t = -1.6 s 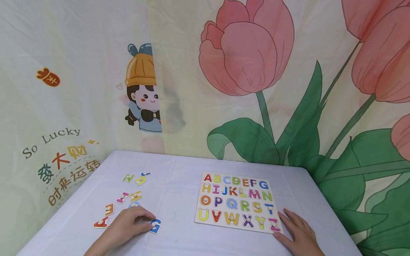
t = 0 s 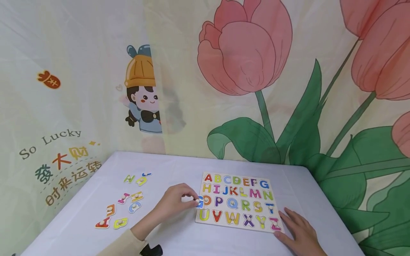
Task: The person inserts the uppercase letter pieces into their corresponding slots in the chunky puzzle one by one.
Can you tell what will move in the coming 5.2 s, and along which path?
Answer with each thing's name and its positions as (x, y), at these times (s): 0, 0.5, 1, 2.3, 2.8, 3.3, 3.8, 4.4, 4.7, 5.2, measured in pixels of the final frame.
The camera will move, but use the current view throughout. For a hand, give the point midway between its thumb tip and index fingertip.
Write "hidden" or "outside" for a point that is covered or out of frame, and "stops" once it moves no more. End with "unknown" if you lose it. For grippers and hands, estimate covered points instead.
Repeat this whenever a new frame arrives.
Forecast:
blue letter G piece: (199, 203) (242, 190) (259, 185) (266, 184) stops
left hand: (197, 203) (240, 190) (257, 185) (263, 184) (263, 184) (262, 184) (263, 182) (227, 167) (193, 164) (158, 162)

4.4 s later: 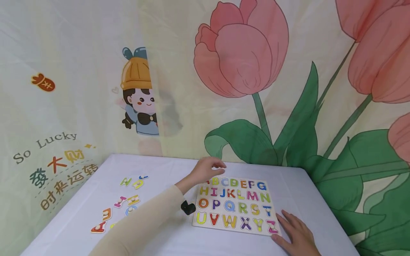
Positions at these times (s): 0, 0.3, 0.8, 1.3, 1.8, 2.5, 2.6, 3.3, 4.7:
dark blue letter J piece: (143, 177) (143, 177) (143, 177) (143, 177) (144, 176) (145, 176) (146, 175) (185, 171) (222, 193)
left hand: (224, 170) (190, 166) (155, 165) (140, 173) (142, 176) (142, 176) (143, 174) (184, 175) (223, 192)

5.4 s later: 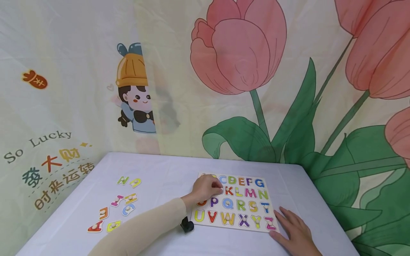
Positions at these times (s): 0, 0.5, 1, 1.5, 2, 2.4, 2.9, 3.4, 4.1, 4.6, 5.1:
yellow letter U piece: (136, 183) (136, 183) (136, 183) (136, 183) (136, 182) (137, 182) (147, 184) (147, 185) (148, 186) (166, 189) (189, 205)
left hand: (222, 190) (220, 189) (202, 182) (156, 175) (133, 182) (134, 183) (145, 183) (143, 182) (145, 187) (163, 190) (186, 205)

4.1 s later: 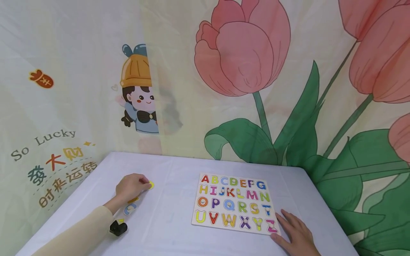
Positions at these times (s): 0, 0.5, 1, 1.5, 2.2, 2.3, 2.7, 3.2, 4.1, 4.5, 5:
yellow letter U piece: (150, 186) (167, 189) (190, 205) (201, 216) stops
light blue letter C piece: (130, 210) (130, 210) (130, 210) (130, 210) (130, 210) (130, 210) (130, 210) (130, 210) (131, 209) (134, 209) (163, 191)
left hand: (147, 187) (164, 190) (187, 206) (199, 218) (199, 218) (199, 218) (184, 211) (142, 208) (129, 209) (133, 207) (161, 190)

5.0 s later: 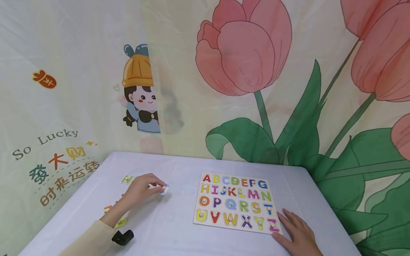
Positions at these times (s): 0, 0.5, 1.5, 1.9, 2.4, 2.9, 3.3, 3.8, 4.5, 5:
light blue letter C piece: (165, 190) (199, 179) (224, 180) stops
left hand: (163, 189) (198, 180) (223, 179) (225, 180) (225, 180) (226, 180) (226, 180) (226, 180) (216, 178) (163, 172)

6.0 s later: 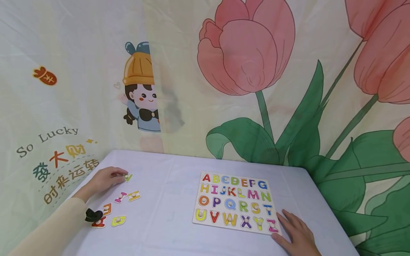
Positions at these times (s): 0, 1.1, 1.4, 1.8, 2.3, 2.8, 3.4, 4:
green letter N piece: (127, 178) (146, 173) (172, 173) (208, 179) (246, 193) (264, 197) stops
left hand: (123, 178) (142, 173) (168, 173) (205, 180) (245, 192) (261, 196) (265, 196) (266, 196)

